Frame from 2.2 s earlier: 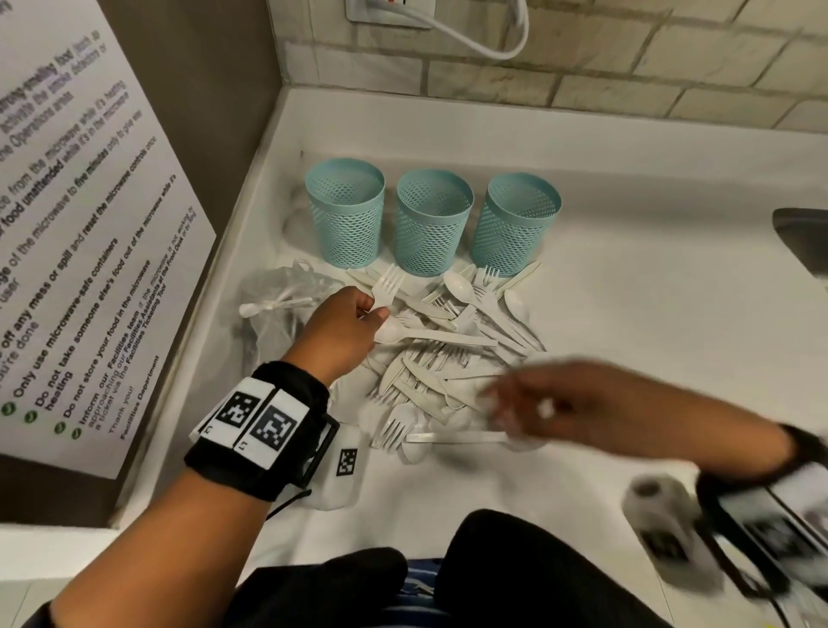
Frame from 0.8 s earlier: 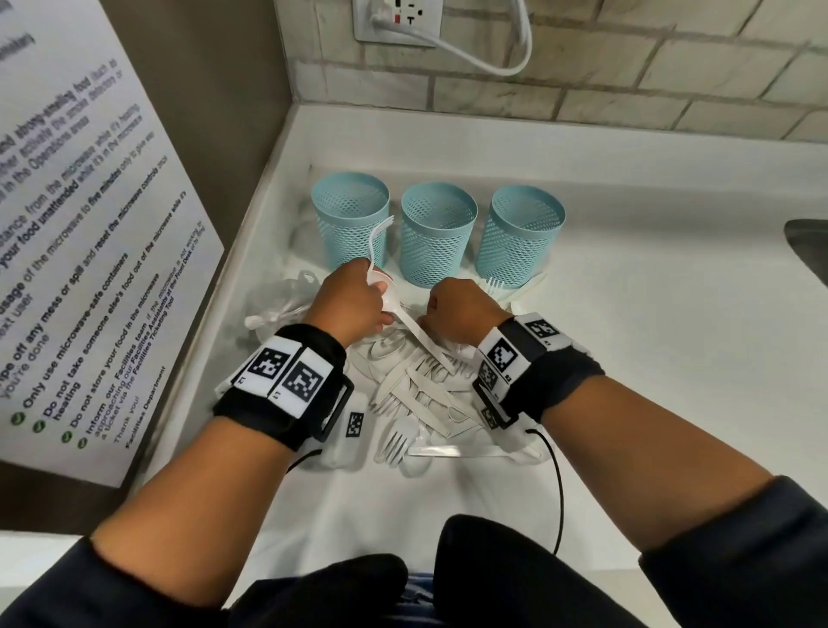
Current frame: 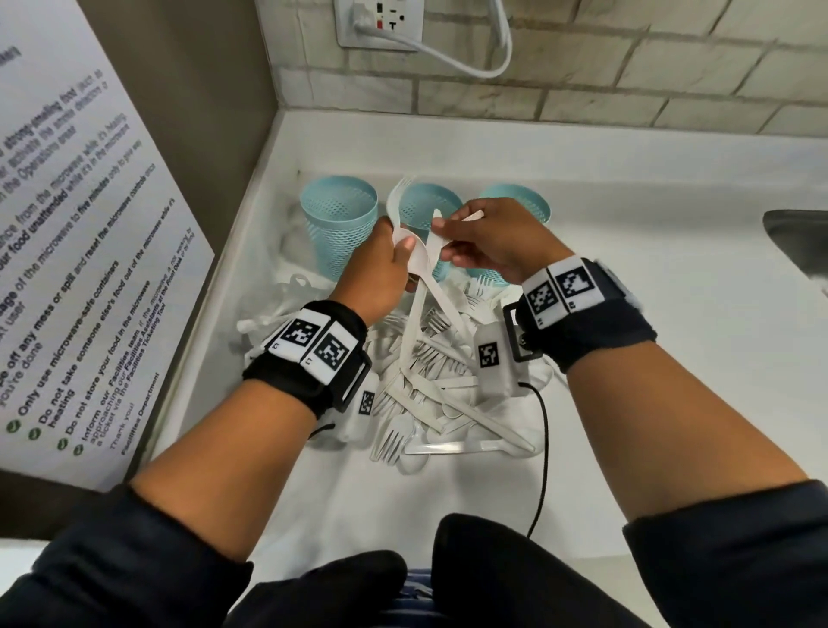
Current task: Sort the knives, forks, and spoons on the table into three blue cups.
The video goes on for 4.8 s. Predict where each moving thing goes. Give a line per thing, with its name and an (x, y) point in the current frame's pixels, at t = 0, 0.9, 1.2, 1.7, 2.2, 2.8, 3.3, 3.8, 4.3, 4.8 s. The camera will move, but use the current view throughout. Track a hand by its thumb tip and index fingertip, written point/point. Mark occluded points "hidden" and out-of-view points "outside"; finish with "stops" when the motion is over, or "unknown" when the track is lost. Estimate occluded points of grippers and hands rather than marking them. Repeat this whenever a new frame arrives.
white plastic fork: (395, 223) (394, 231) (371, 228) (343, 222) (365, 234) (371, 240) (343, 236) (340, 233) (331, 227) (320, 226)
white plastic spoon: (431, 282) (432, 301) (412, 297) (400, 284) (411, 293) (413, 294) (396, 292) (364, 296) (362, 282) (352, 273)
white plastic knife: (453, 230) (454, 228) (451, 237) (447, 260) (424, 224) (420, 204) (435, 200) (414, 158) (406, 140) (382, 164)
white plastic knife: (420, 295) (427, 243) (401, 233) (398, 249) (394, 266) (411, 254) (439, 165) (416, 128) (423, 117) (394, 135)
left hand: (411, 230)/(408, 227) (411, 242)/(413, 244) (386, 236)/(391, 241) (367, 228)/(362, 231) (389, 243)/(400, 243) (395, 246)/(411, 251) (366, 242)/(382, 245) (366, 242)/(377, 242) (353, 243)/(367, 235) (338, 231)/(353, 230)
right hand: (430, 221)/(447, 225) (442, 213)/(454, 210) (455, 217)/(471, 216) (467, 273)/(460, 275) (412, 241)/(410, 249) (403, 243)/(405, 249) (432, 182)/(413, 202) (410, 150)/(390, 184) (375, 159)/(376, 161) (356, 176)/(380, 190)

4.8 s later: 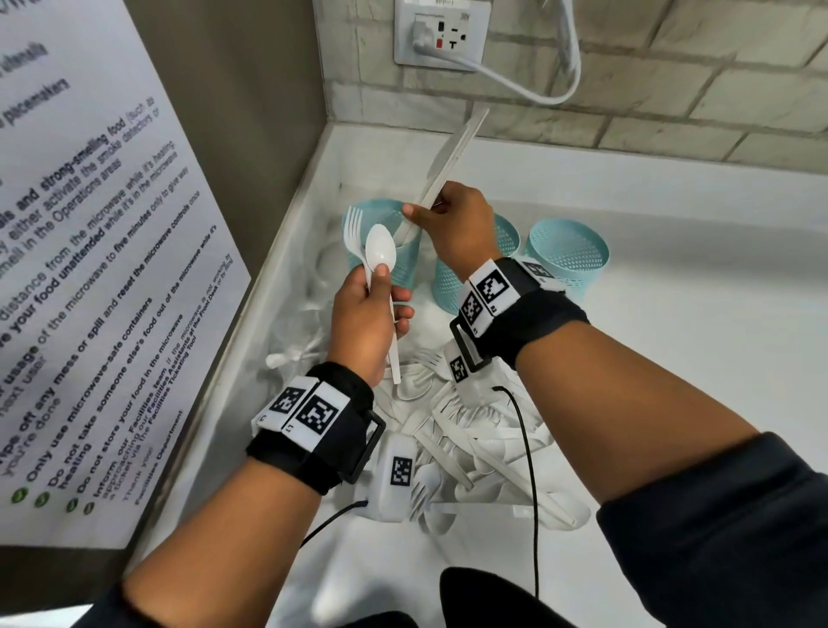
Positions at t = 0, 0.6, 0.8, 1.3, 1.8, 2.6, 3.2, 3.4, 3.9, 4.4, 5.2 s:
white plastic fork: (361, 255) (360, 253) (362, 252) (374, 250) (402, 246) (443, 252) (469, 252) (488, 221) (498, 238) (487, 241) (487, 241)
white plastic spoon: (388, 300) (387, 297) (387, 296) (393, 296) (420, 280) (630, 187) (614, 216) (608, 227) (590, 260) stops
white plastic knife: (431, 192) (417, 200) (416, 200) (403, 210) (388, 222) stops
white plastic knife: (449, 166) (431, 173) (432, 174) (427, 214) stops
left hand: (380, 262)/(394, 261) (378, 260)/(394, 254) (379, 258)/(395, 252) (388, 263)/(409, 260) (420, 251)/(442, 254) (445, 250)/(475, 253) (464, 253)/(489, 262) (450, 268)/(473, 273) (448, 351)/(436, 324) (449, 384)/(432, 332) (444, 384)/(430, 341)
right hand: (403, 203)/(427, 219) (398, 226)/(428, 231) (396, 226)/(427, 232) (423, 165)/(451, 155) (418, 216)/(418, 217) (682, 139)/(668, 135) (459, 196)/(464, 161) (527, 149)/(525, 152) (511, 192)/(499, 197) (489, 345)/(515, 345) (507, 356)/(505, 342)

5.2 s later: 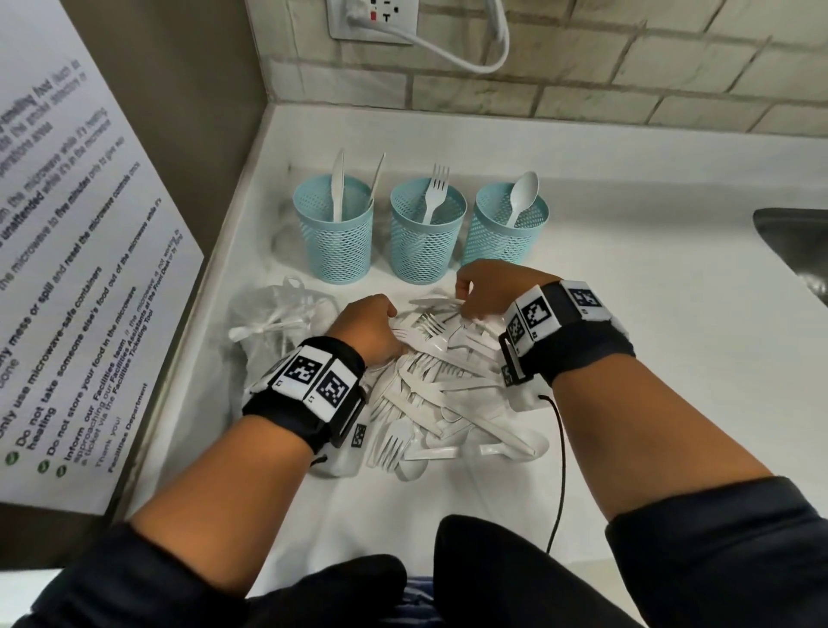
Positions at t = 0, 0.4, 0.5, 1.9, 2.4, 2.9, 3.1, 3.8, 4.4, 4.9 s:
white plastic spoon: (446, 302) (448, 301) (448, 301) (453, 284) (451, 253) (421, 261) (422, 260) (422, 262) (421, 260) (562, 144)
bunch of white plastic forks: hidden hidden hidden (444, 283) (437, 253) (414, 272) (412, 276) (409, 272) (401, 271) (416, 263)
white plastic spoon: hidden hidden hidden (379, 271) (364, 266) (367, 253) (358, 243) (372, 240) (371, 233) (389, 217)
white plastic knife: hidden hidden hidden hidden (346, 292) (365, 285) (387, 296) (403, 327) (402, 336) (409, 337)
left hand: (408, 346)/(391, 309) (410, 348)/(399, 310) (405, 343)/(398, 309) (374, 288)/(367, 322) (363, 276)/(360, 292) (376, 254)/(395, 268) (400, 259)/(400, 262) (419, 284)/(428, 258) (411, 282)/(412, 260) (422, 275)/(422, 251)
right hand: (465, 315)/(462, 302) (457, 326)/(446, 295) (455, 326)/(447, 306) (440, 308)/(457, 315) (413, 263)/(417, 268) (387, 269)/(395, 300) (392, 259)/(404, 282) (401, 253)/(394, 267) (414, 236)/(415, 231) (601, 117)/(604, 101)

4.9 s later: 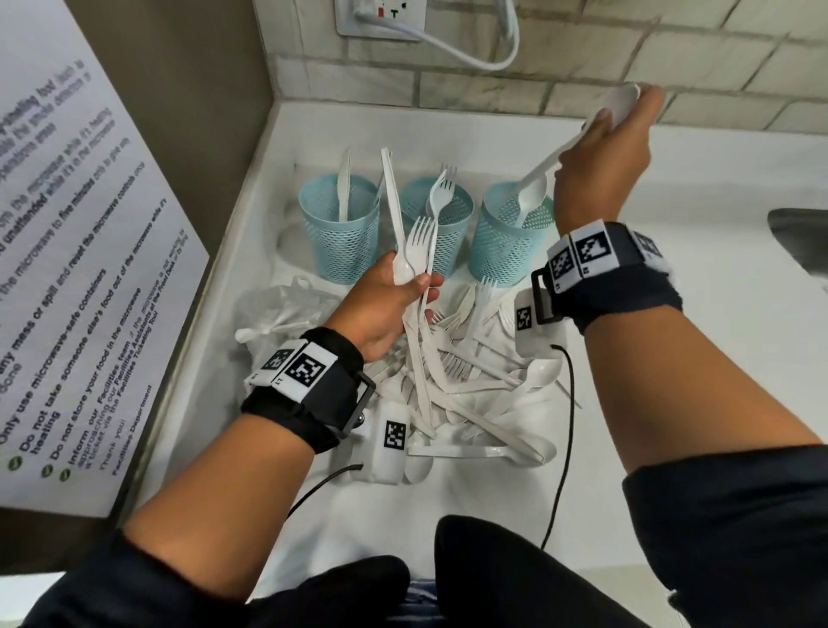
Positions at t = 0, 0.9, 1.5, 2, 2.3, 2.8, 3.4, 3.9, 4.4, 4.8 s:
white plastic spoon: (573, 144) (530, 189) stops
bunch of white plastic forks: (422, 264) (418, 258) (421, 261) (438, 215) (492, 138) (430, 186) stops
white plastic spoon: (395, 218) (396, 211) (390, 210) (385, 208) (380, 209) (398, 204) (414, 199) (557, 141) (520, 195) (515, 192)
white plastic knife: (414, 339) (411, 341) (411, 346) (407, 336) (404, 335) (398, 330) (393, 326) (399, 310) (407, 307) (416, 294)
white plastic knife: hidden hidden hidden (402, 349) (400, 348) (393, 338) (388, 334) (401, 319) (407, 317) (416, 307)
left hand: (428, 276)/(428, 252) (426, 267)/(432, 251) (419, 257)/(428, 246) (414, 255)/(425, 242) (414, 252)/(422, 240) (411, 240)/(427, 231) (397, 217)/(437, 237) (401, 275)/(420, 237) (411, 261)/(428, 241) (409, 245)/(423, 230)
right hand: (614, 116)/(617, 100) (425, 174)/(415, 161) (425, 206)/(438, 200) (465, 156)/(468, 146) (553, 92)/(545, 88) (461, 172)/(476, 146) (415, 189)/(400, 186) (548, 149)/(553, 143) (533, 180)/(549, 171) (422, 196)/(435, 207)

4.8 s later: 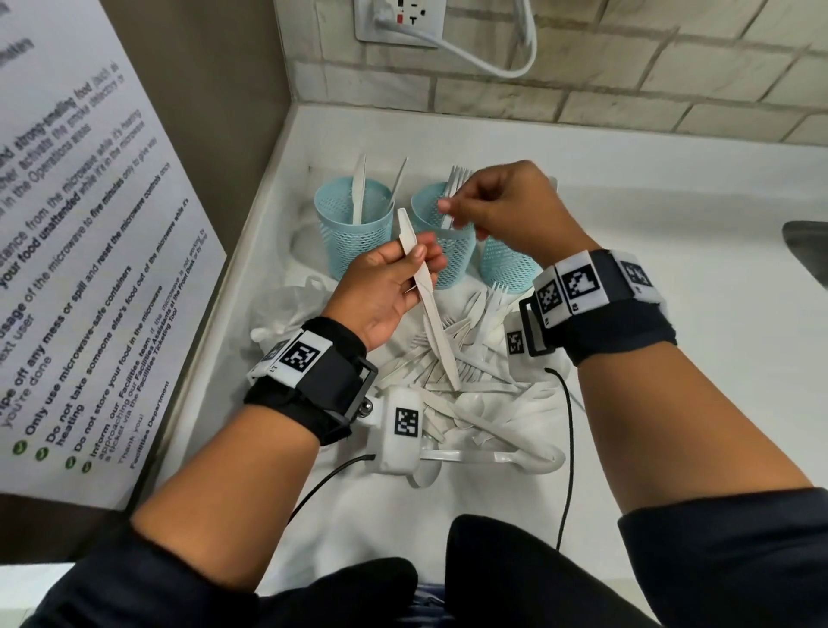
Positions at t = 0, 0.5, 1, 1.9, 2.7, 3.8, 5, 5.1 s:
white plastic knife: (428, 298) (429, 312) (427, 305) (451, 293) (417, 186) (384, 186) stops
white plastic knife: (428, 311) (420, 309) (416, 301) (406, 254) (411, 212) (356, 192) stops
left hand: (423, 249)/(438, 235) (438, 260)/(443, 253) (431, 256)/(442, 255) (405, 234)/(409, 246) (404, 241)/(428, 246) (437, 346)/(410, 322) (428, 345)/(400, 351) (428, 344)/(400, 351)
right hand: (437, 202)/(450, 213) (414, 232)/(425, 243) (422, 225)/(422, 216) (426, 226)/(429, 223) (423, 150)/(430, 155) (446, 175)/(440, 167) (482, 335)/(461, 321) (475, 331)/(461, 320)

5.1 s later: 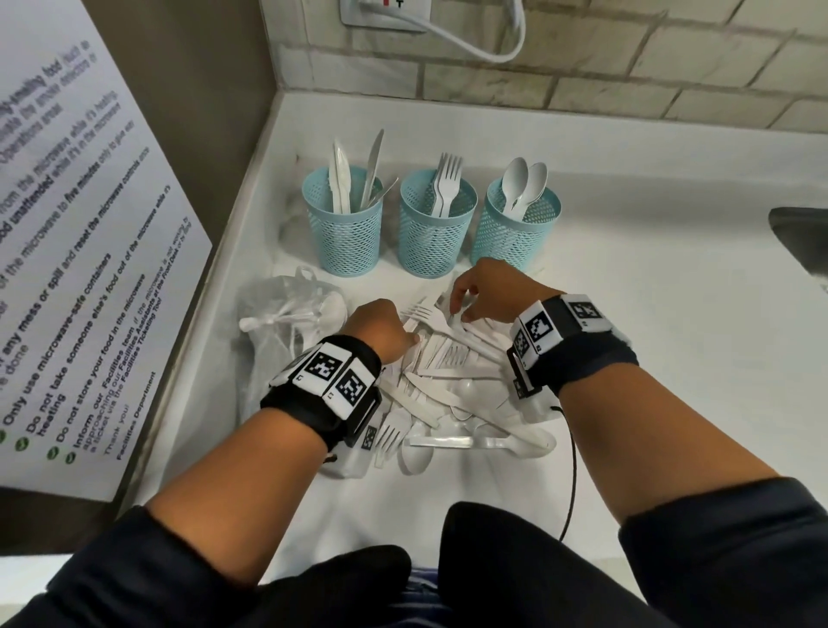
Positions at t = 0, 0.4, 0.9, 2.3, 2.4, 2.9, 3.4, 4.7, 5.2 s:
bunch of white plastic knives and fork: hidden (408, 286) (403, 268) (395, 291) (392, 290) (376, 279) (373, 276) (397, 275) (400, 270)
white plastic spoon and fork bunch: hidden hidden hidden (448, 330) (446, 329) (443, 309) (441, 283) (443, 289) (438, 282)
left hand: (419, 333)/(392, 341) (407, 321)/(388, 324) (406, 290)/(388, 303) (405, 283)/(381, 295) (398, 281)/(378, 295) (382, 267)/(369, 277) (381, 259)/(382, 273) (404, 263)/(414, 259) (410, 250)/(421, 257)
right hand: (467, 319)/(453, 308) (460, 321)/(447, 308) (477, 272)/(467, 276) (447, 343)/(437, 326) (443, 339)/(434, 327) (441, 313)/(444, 308) (451, 291)/(451, 297) (431, 297)/(428, 313) (426, 298)/(447, 315)

